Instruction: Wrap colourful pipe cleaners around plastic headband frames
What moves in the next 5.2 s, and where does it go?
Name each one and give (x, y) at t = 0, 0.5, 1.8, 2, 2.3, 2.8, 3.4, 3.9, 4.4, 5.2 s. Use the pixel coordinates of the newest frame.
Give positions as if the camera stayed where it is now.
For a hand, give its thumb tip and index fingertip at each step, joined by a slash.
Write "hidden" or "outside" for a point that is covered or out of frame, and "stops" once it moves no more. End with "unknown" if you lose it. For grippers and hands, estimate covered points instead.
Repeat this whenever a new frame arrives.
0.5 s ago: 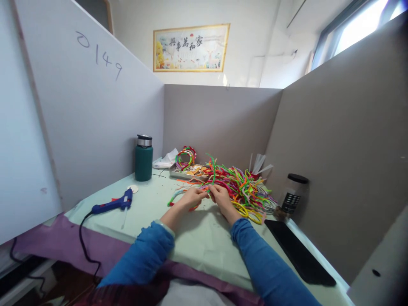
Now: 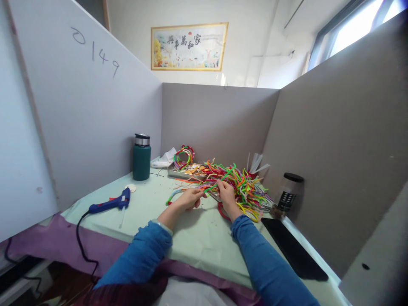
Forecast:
multicoloured wrapped headband: (184, 196) (184, 197) (183, 197) (191, 192) (192, 189) (198, 199) (197, 205) (197, 209) stops
green pipe cleaner: (222, 177) (218, 176) (230, 181) (232, 179) (241, 180) (240, 176) (232, 180) (223, 175) (221, 168) (219, 167)
left hand: (206, 192)/(206, 199) (206, 194)/(203, 199) (195, 208)/(191, 206) (192, 190)/(191, 192) (185, 176)/(185, 181) (195, 184)/(192, 185) (197, 191)/(199, 189) (202, 192)/(199, 196) (204, 190)/(197, 196) (205, 194)/(200, 197)
right hand: (217, 180)/(219, 189) (207, 186)/(211, 194) (209, 186)/(209, 193) (210, 184)/(209, 191) (214, 181)/(213, 188) (210, 180)/(208, 184) (211, 182)/(212, 188) (206, 184)/(209, 190) stops

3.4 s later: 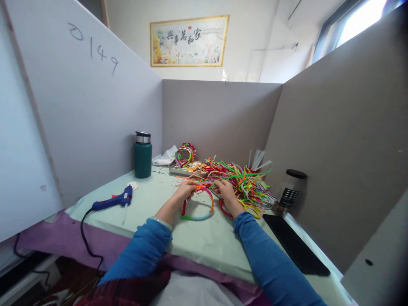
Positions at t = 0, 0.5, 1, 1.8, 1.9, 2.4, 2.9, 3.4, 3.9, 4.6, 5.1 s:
green pipe cleaner: (233, 177) (224, 172) (222, 165) (220, 164) (217, 163) (212, 170) (209, 178) (207, 181) (206, 178) (198, 183) (202, 181)
left hand: (199, 188)/(200, 186) (203, 189)/(200, 193) (206, 187)/(199, 193) (207, 191)/(201, 194) (207, 191)/(202, 194) (208, 192)/(203, 197) (205, 181)/(203, 184) (201, 176)/(201, 177) (192, 177)/(193, 180) (194, 180)/(195, 184) (200, 185)/(202, 188)
right hand: (213, 179)/(214, 185) (207, 181)/(210, 187) (206, 182)/(210, 188) (205, 182)/(209, 189) (206, 181)/(209, 189) (209, 180)/(211, 185) (209, 179)/(211, 184) (204, 182)/(207, 187) (214, 177)/(214, 182) (198, 187)/(198, 189) (204, 180)/(205, 185)

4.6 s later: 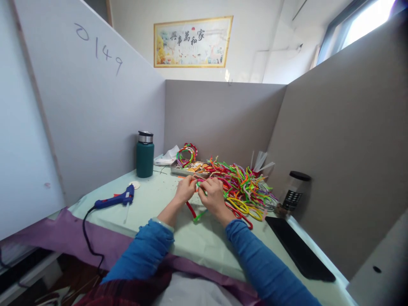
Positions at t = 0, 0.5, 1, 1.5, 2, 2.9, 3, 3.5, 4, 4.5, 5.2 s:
multicoloured wrapped headband: (199, 202) (203, 205) (200, 204) (202, 206) (203, 205) (203, 211) stops
green pipe cleaner: (200, 184) (204, 182) (201, 182) (204, 186) (203, 188) (208, 189) stops
left hand: (196, 181)/(197, 184) (202, 185)/(204, 189) (196, 183)/(198, 183) (201, 185)/(203, 187) unknown
right hand: (200, 187)/(200, 190) (206, 180)/(207, 185) (202, 188)/(206, 193) (205, 180)/(206, 186) (205, 180)/(204, 183) (212, 175)/(212, 183) (213, 175)/(214, 183) (215, 172)/(213, 182) (210, 178)/(212, 184) (211, 176)/(213, 183) (213, 177)/(213, 181)

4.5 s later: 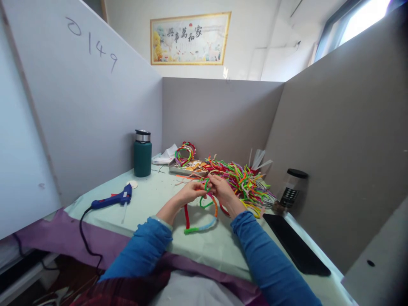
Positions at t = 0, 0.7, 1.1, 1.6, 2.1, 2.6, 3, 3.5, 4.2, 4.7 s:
multicoloured wrapped headband: (201, 211) (201, 210) (201, 209) (200, 209) (200, 210) (200, 204) (200, 202) (201, 203) (200, 203) (199, 208)
green pipe cleaner: (207, 188) (207, 185) (208, 185) (207, 184) (207, 186) (203, 180) (201, 182) (203, 179) (200, 178) (203, 182)
left hand: (208, 192)/(206, 194) (207, 189)/(204, 192) (207, 188)/(203, 191) (208, 189)/(203, 192) (207, 190)/(204, 194) (205, 183)/(203, 188) (204, 181)/(201, 184) (206, 185)/(202, 187) (204, 184)/(202, 188) (206, 190)/(204, 191)
right hand: (209, 175)/(211, 182) (211, 176)/(211, 179) (213, 177)/(212, 180) (210, 176)/(210, 180) (211, 178)/(211, 180) (207, 182)/(206, 183) (199, 194)/(199, 195) (200, 191)/(203, 195) (200, 189)/(202, 192) (205, 184)/(209, 183)

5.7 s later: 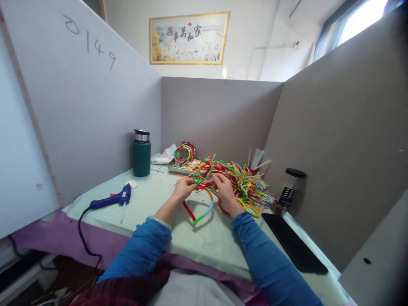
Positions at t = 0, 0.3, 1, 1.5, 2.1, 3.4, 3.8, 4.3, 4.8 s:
left hand: (197, 186)/(198, 188) (196, 186)/(198, 188) (200, 188)/(202, 188) (204, 189)/(201, 189) (206, 187)/(202, 188) (207, 189)/(202, 189) (205, 184)/(200, 187) stops
right hand: (213, 175)/(211, 178) (210, 178)/(207, 182) (206, 182)/(208, 177) (206, 181)/(207, 178) (204, 182)/(207, 176) (204, 180)/(205, 186) (201, 189)/(200, 189) (202, 187)/(202, 189) (206, 185)/(205, 187)

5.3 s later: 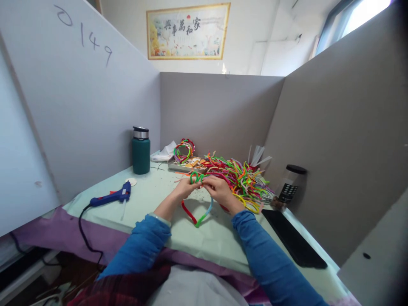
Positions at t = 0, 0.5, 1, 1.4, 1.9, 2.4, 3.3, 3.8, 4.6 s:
right hand: (204, 184)/(201, 185) (202, 185)/(201, 187) (205, 185)/(204, 186) (205, 185)/(203, 184) (208, 187)/(204, 182) (205, 183)/(208, 185) stops

